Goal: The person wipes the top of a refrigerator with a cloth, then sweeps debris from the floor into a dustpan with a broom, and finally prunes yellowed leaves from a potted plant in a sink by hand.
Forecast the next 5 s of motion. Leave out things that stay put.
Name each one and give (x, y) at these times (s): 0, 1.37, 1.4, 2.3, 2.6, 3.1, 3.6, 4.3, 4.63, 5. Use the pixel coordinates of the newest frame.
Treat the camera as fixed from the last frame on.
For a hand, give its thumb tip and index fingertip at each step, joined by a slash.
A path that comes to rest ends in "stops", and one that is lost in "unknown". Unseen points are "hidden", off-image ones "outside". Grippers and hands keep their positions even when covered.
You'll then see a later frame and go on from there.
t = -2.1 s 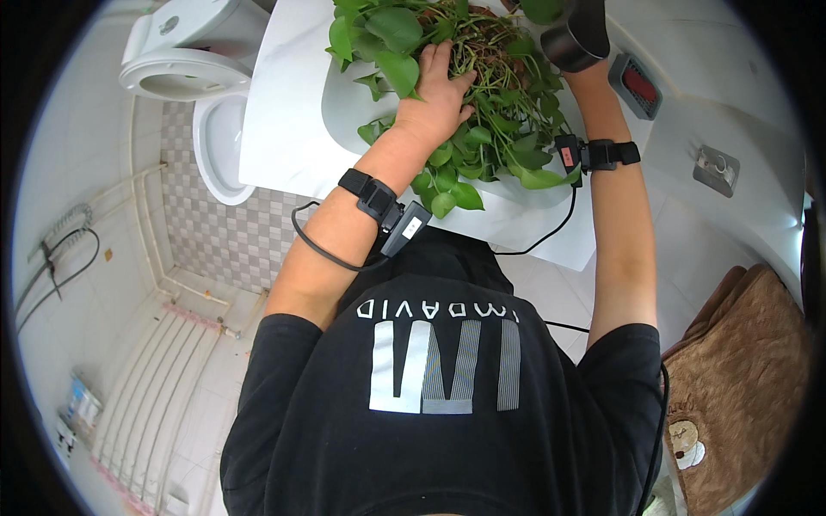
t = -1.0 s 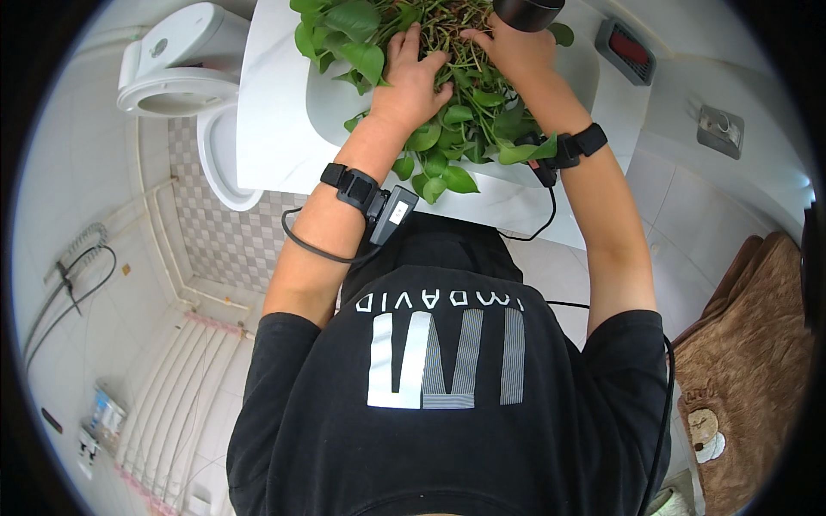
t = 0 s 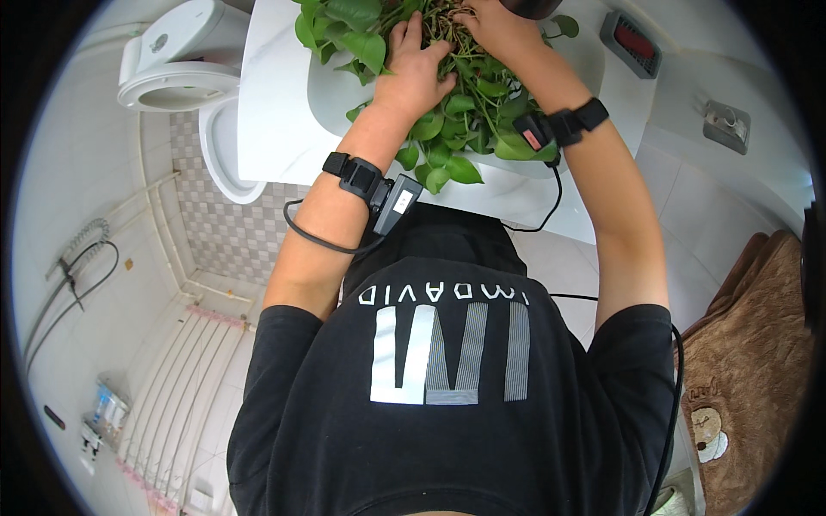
bunch of dried brown stems and leaves: hidden (492, 55) (491, 56) (483, 54) (559, 47) (488, 46) (540, 39) (490, 43) (549, 48) (461, 32)
left hand: (453, 75)/(456, 46) (462, 74)/(494, 40) (460, 71)/(494, 39) (440, 65)/(446, 51) (438, 70)/(441, 56) (434, 56)/(428, 46) (432, 63)/(430, 54) (446, 64)/(445, 46) (444, 69)/(442, 48) (446, 72)/(451, 54)
right hand: (467, 12)/(473, 14) (482, 61)/(490, 41) (482, 61)/(490, 42) (490, 54)/(486, 41) (546, 28)/(542, 32) (483, 49)/(489, 48) (506, 35)/(505, 44) (480, 44)/(490, 52) (536, 24)/(522, 23) (459, 38)/(470, 34)

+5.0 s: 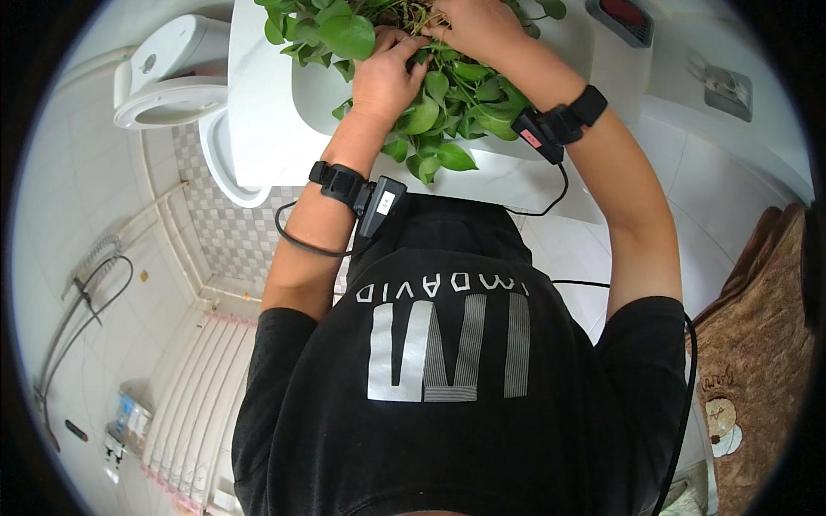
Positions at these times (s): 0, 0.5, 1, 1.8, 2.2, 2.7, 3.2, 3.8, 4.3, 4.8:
bunch of dried brown stems and leaves: (434, 18) (482, 23) (522, 30) (513, 32) (487, 36) (555, 23) (468, 25) (499, 32) (480, 51) (458, 72)
left hand: (425, 59)/(427, 41) (427, 67)/(432, 49) (440, 54)/(441, 28) (433, 88)/(428, 68) (414, 83)/(444, 58) (399, 78)/(431, 55) (404, 80)/(433, 55) (408, 79)/(432, 51) (406, 76)/(434, 50) (411, 80)/(440, 40)
right hand: (431, 24)/(444, 19) outside (504, 37)/(498, 33) (516, 31)/(507, 22) (484, 44)/(482, 36) (526, 26)/(524, 28) (471, 27)/(465, 22) (494, 40)/(487, 36) (500, 18)/(498, 20) (471, 72)/(455, 68)

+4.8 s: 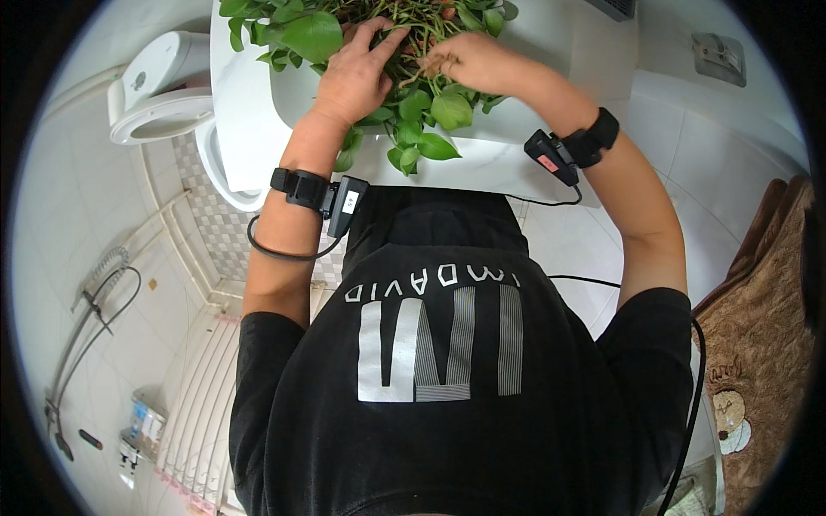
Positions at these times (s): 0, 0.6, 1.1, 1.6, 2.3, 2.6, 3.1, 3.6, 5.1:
bunch of dried brown stems and leaves: (432, 62) (427, 67) (455, 42) (504, 24) (461, 63) (476, 38) (455, 38) (462, 24) (508, 3)
left hand: (384, 74)/(408, 32) (371, 56)/(395, 21) (360, 56)/(383, 25) (356, 57)/(378, 27) (398, 61)/(438, 38) (415, 58)/(451, 40) (417, 62)/(432, 50) (366, 66)/(381, 42) (375, 81)/(395, 54)
right hand: (444, 60)/(429, 57) (432, 65)/(425, 53) (442, 46)/(442, 41) (469, 0)/(466, 10) (477, 59)/(464, 51) (487, 31)/(487, 28) (457, 40)/(446, 29) (449, 37)/(441, 36) (489, 13)/(487, 8)

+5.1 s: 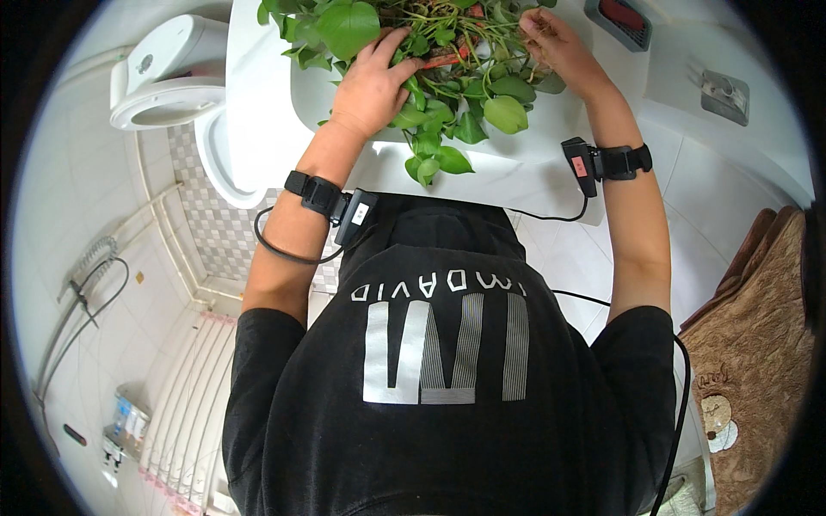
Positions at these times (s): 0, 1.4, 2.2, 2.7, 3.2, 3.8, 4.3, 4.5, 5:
bunch of dried brown stems and leaves: (539, 26) (488, 17) (506, 47) (484, 34) (498, 20) (468, 32) (498, 19) (448, 23) (444, 32)
yellowed leaf: hidden (397, 30) (397, 30) (397, 30) (397, 30) (446, 23) (356, 38) (386, 33) (418, 20)
left hand: (401, 87)/(425, 62) (411, 94)/(429, 78) (441, 99)/(431, 56) (473, 98)/(481, 68) (432, 32)/(435, 18) (432, 19)/(427, 6) (380, 40)/(371, 34) (393, 43)/(391, 30) (429, 29)/(411, 20)
right hand: (520, 33)/(518, 28) (441, 34)/(445, 37) (487, 54)/(490, 57) (452, 32)/(448, 27) (476, 19)/(474, 14) (451, 35)/(459, 10) (461, 21)/(467, 8) (446, 20)/(432, 7) (458, 21)/(436, 11)

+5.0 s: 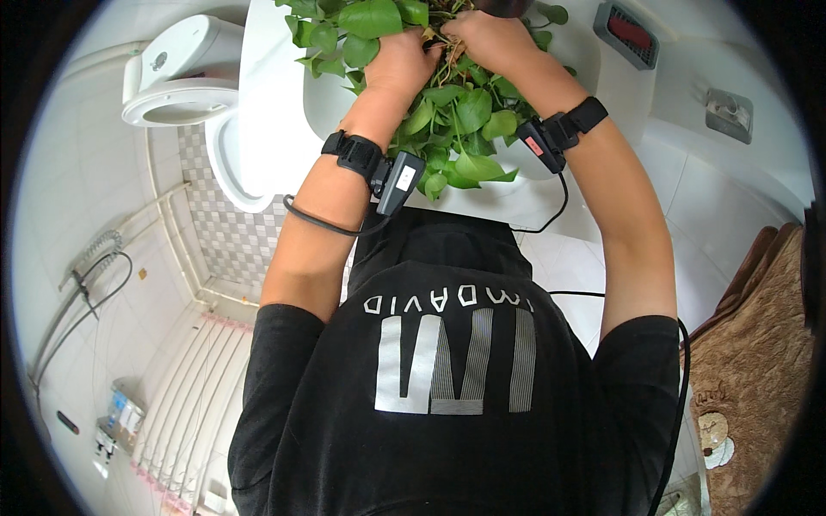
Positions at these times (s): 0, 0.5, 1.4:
bunch of dried brown stems and leaves: (453, 48) (503, 34) (574, 83)
yellowed leaf: (427, 35) (411, 45) (427, 63)
left hand: (438, 44)/(421, 34) (421, 54)/(407, 53) (450, 57)/(451, 43)
right hand: (467, 37)/(446, 26) (479, 35)/(479, 28) (565, 58)/(560, 65)

